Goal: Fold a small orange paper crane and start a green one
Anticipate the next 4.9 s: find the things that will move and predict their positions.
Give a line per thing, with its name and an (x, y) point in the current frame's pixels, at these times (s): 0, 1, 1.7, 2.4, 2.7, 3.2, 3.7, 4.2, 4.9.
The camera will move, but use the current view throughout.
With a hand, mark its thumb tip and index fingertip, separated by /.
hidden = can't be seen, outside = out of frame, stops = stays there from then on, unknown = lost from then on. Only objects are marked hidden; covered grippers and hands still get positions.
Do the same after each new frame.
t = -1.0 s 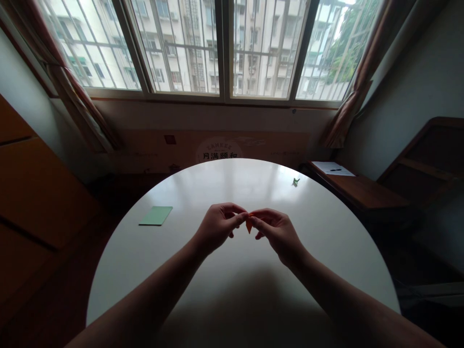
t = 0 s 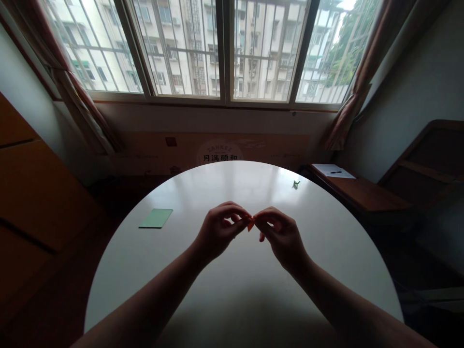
orange paper crane: (251, 223) (248, 211) (253, 220) (253, 219) (253, 219) (252, 215) (254, 220) (245, 215) (248, 219)
left hand: (252, 220)/(250, 220) (251, 215)/(248, 220) (256, 223)/(252, 229) (254, 223)/(249, 228) (254, 222)/(249, 228) (253, 220)/(247, 226) (256, 225)/(249, 230) (248, 220)/(244, 225) (244, 217)/(241, 231)
right hand: (255, 220)/(254, 220) (263, 211)/(254, 212) (255, 215)/(255, 222) (257, 215)/(257, 220) (257, 214)/(257, 219) (259, 208)/(254, 216) (255, 215)/(257, 221) (254, 214)/(254, 217) (253, 218)/(253, 219)

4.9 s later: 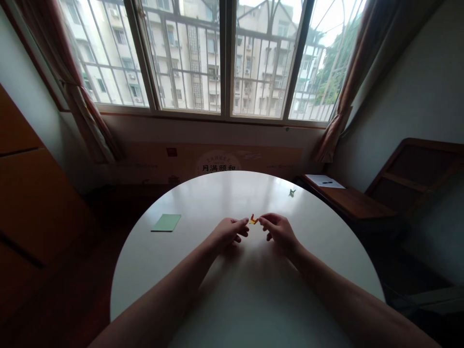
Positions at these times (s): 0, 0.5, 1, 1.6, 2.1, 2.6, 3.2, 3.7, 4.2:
orange paper crane: (254, 220) (289, 199) (304, 193) stops
left hand: (251, 218)/(247, 231) (239, 218)/(237, 227) (239, 216)/(238, 225) (239, 216)/(238, 224) (239, 216)/(238, 224) (239, 216)/(239, 224) (239, 219)/(239, 217) (243, 228)/(239, 222) (228, 234)/(225, 224)
right hand: (259, 218)/(258, 220) (292, 196)/(294, 197) (306, 189)/(306, 186) (307, 190)/(306, 188) (303, 189)/(302, 187) (303, 189)/(302, 188) (321, 212)/(322, 214) unknown

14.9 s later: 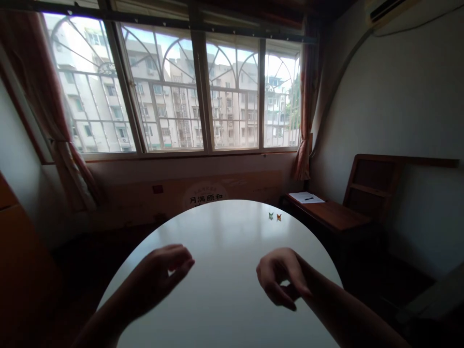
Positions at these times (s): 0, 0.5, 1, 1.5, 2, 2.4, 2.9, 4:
green paper sheet: hidden hidden (150, 265) (151, 263) (148, 264) (152, 263) (142, 263) (236, 242)
left hand: (189, 260)/(182, 273) (158, 267)/(152, 264) (154, 271)/(147, 273) (151, 270)/(143, 275) (146, 272)/(139, 274) (145, 271)/(137, 275) (141, 267)/(135, 270) (230, 243)/(231, 250)
right hand: (289, 285)/(266, 294) (244, 262)/(231, 269) (244, 241)/(241, 248) (245, 242)/(244, 245) (245, 243)/(245, 245) (245, 245)/(244, 246) (244, 243)/(244, 245) (242, 235)/(239, 237)

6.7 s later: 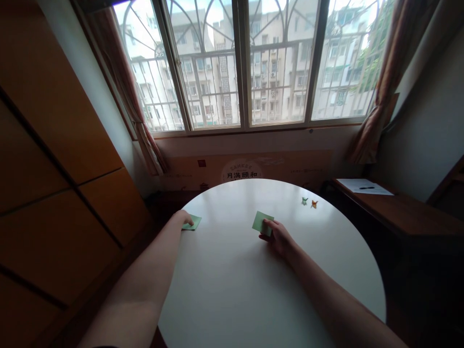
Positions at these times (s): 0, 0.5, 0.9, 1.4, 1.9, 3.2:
stack of origami paper: hidden hidden (195, 222) (211, 205) (234, 237) (221, 220)

